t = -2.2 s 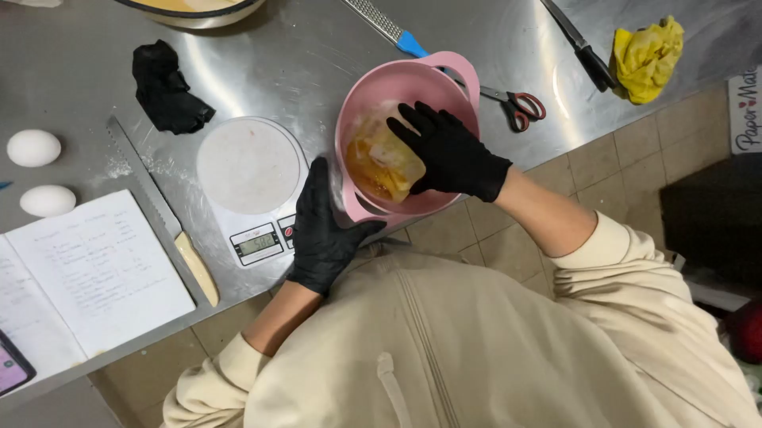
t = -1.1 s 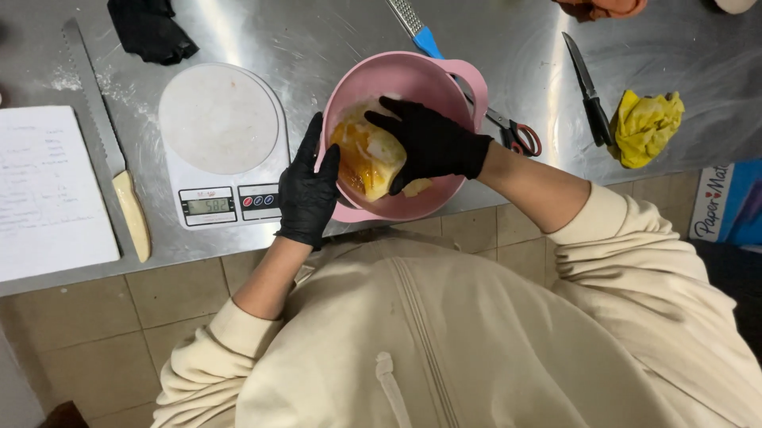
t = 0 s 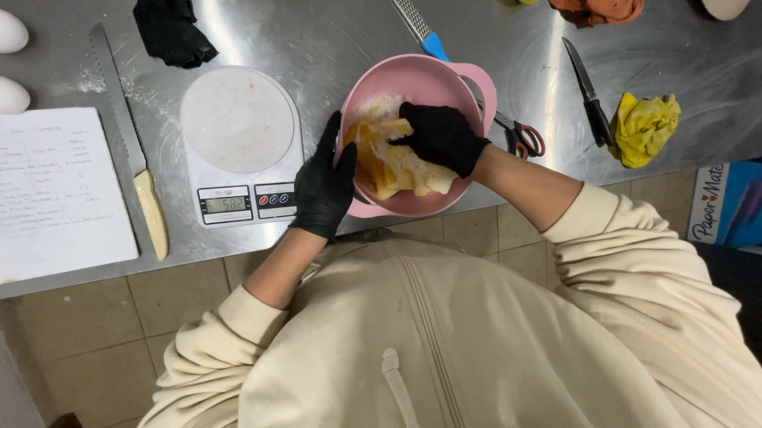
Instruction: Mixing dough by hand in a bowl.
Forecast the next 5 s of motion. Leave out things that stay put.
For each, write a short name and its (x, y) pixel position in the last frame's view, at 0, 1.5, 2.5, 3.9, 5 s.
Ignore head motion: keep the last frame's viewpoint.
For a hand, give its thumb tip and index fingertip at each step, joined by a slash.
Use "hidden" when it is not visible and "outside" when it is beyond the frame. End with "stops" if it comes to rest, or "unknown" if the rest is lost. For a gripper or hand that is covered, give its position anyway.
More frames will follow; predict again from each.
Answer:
right hand: (404, 140)/(399, 109) (416, 169)/(416, 126) (393, 137)/(409, 106) (416, 188)/(402, 114) (415, 148)/(408, 107)

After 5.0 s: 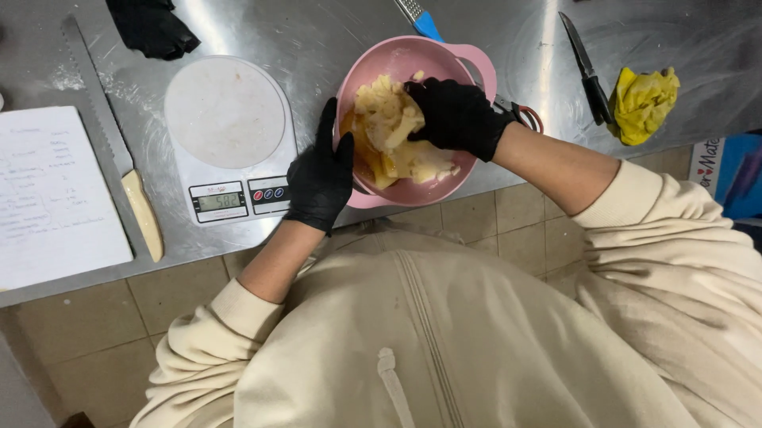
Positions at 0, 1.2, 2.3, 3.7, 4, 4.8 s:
right hand: (412, 137)/(403, 95) (414, 115)/(406, 83) (411, 117)/(415, 98) (439, 136)/(430, 127) (427, 146)/(432, 124) (414, 142)/(403, 121)

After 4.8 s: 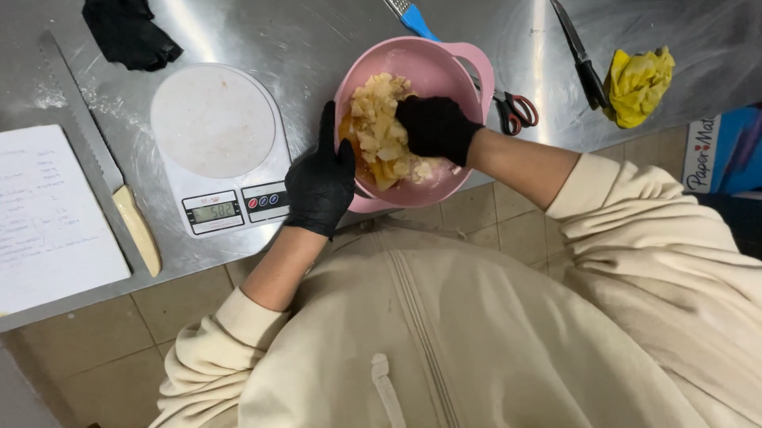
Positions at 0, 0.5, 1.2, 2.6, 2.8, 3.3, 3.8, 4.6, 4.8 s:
pink mixing bowl: (407, 122) (410, 124) (409, 126) (397, 130) (400, 130) (400, 129) (394, 132) stops
yellow butter dough: (382, 130) (385, 128) (387, 130) (365, 137) (368, 136) (368, 147) (363, 154) (375, 163) (373, 163)
left hand: (347, 148)/(326, 104) (346, 145)/(326, 102) (345, 147)/(324, 104) (329, 140)/(311, 94) (328, 139)/(312, 94) (332, 141)/(317, 93) (332, 142)/(312, 93) (369, 152)/(382, 132) (368, 149)/(374, 135)
right hand: (411, 139)/(399, 118) (428, 162)/(411, 124) (431, 147)/(424, 111) (392, 151)/(371, 122) (390, 130)/(378, 118) (384, 151)/(349, 104) (394, 137)/(376, 103) (387, 187)/(386, 145) (382, 181)/(382, 146)

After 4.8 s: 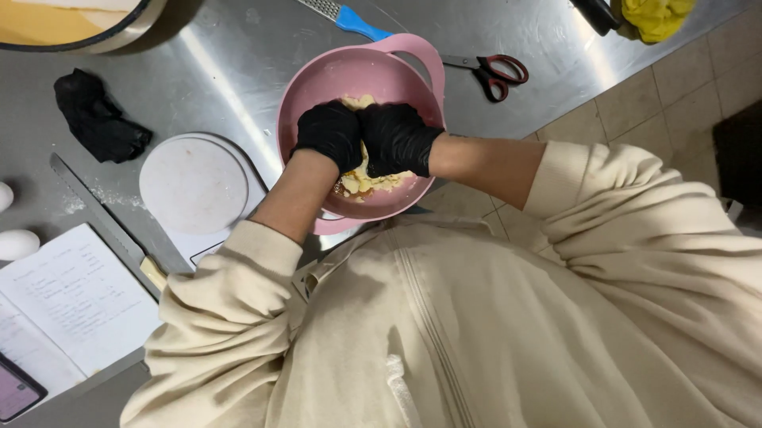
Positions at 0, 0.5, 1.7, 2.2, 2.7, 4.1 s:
yellow butter dough: (363, 156) (365, 151) (352, 154) (365, 140) (355, 137) (362, 134)
left hand: (353, 144)/(358, 126) (344, 120)/(344, 117) (352, 121)/(346, 122) (349, 134)/(349, 133) (358, 139)/(359, 127) (346, 156)/(342, 148)
right hand: (377, 172)/(367, 135) (385, 161)/(371, 111) (365, 166)/(363, 135) (380, 151)/(373, 126) (363, 147)/(355, 119) (377, 179)/(379, 135)

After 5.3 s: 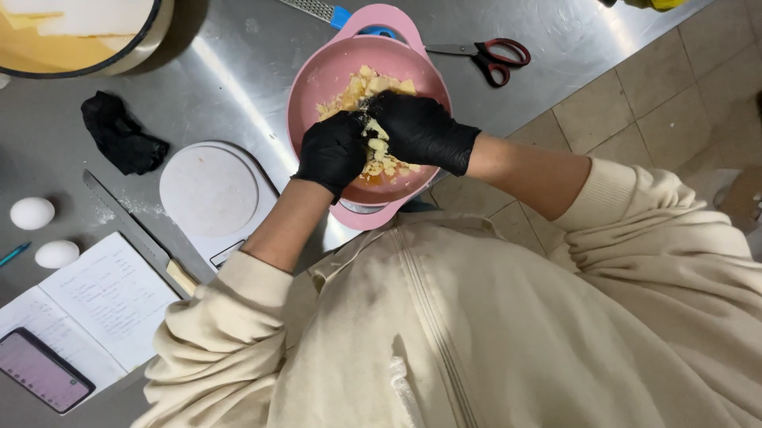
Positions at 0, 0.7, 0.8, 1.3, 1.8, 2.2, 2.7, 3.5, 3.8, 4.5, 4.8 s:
yellow butter dough: (375, 131) (369, 131) (371, 130) (378, 132) (386, 126) (394, 149) (377, 133) (376, 139) (375, 131) (373, 143) (370, 139)
left hand: (362, 139)/(365, 126) (359, 114)/(359, 99) (358, 118)/(358, 106) (353, 112)/(353, 105) (388, 135)/(366, 64) (367, 112)/(369, 99) (361, 135)/(346, 110) (352, 132)/(352, 123) (365, 165)/(351, 115) (360, 140)/(359, 125) (357, 128)/(355, 112)
right hand: (378, 124)/(375, 110) (373, 157)/(367, 100) (378, 155)/(366, 112) (385, 122)/(381, 107) (410, 141)/(392, 95) (390, 125)/(382, 85) (392, 147)/(384, 113) (374, 123)/(368, 103) (398, 140)/(386, 110) (380, 144)/(372, 110) (370, 132)/(360, 101)

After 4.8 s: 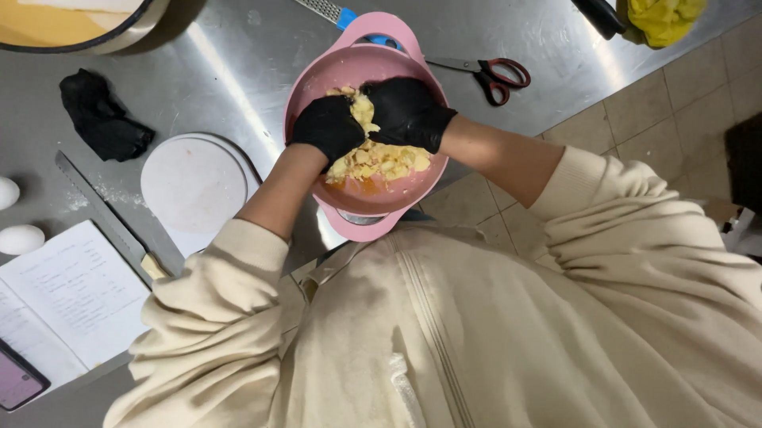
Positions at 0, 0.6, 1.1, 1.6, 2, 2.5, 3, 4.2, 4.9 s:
yellow butter dough: (370, 140) (365, 131) (368, 133) (372, 138) (377, 131) (367, 130) (367, 131) (364, 126) (361, 131)
left hand: (359, 128)/(357, 112) (373, 150)/(366, 96) (356, 109)/(348, 91) (376, 92)/(363, 91) (364, 97)/(362, 80) (362, 138)/(362, 112) (371, 144)/(370, 109) (366, 135)/(358, 110) (350, 139)/(342, 95)
right hand: (372, 133)/(363, 102) (377, 133)/(379, 106) (364, 165)/(364, 82) (386, 134)/(383, 124) (387, 163)/(390, 120) (379, 146)/(380, 122) (380, 137)/(380, 125) (377, 138)/(382, 128) (382, 163)/(362, 93)

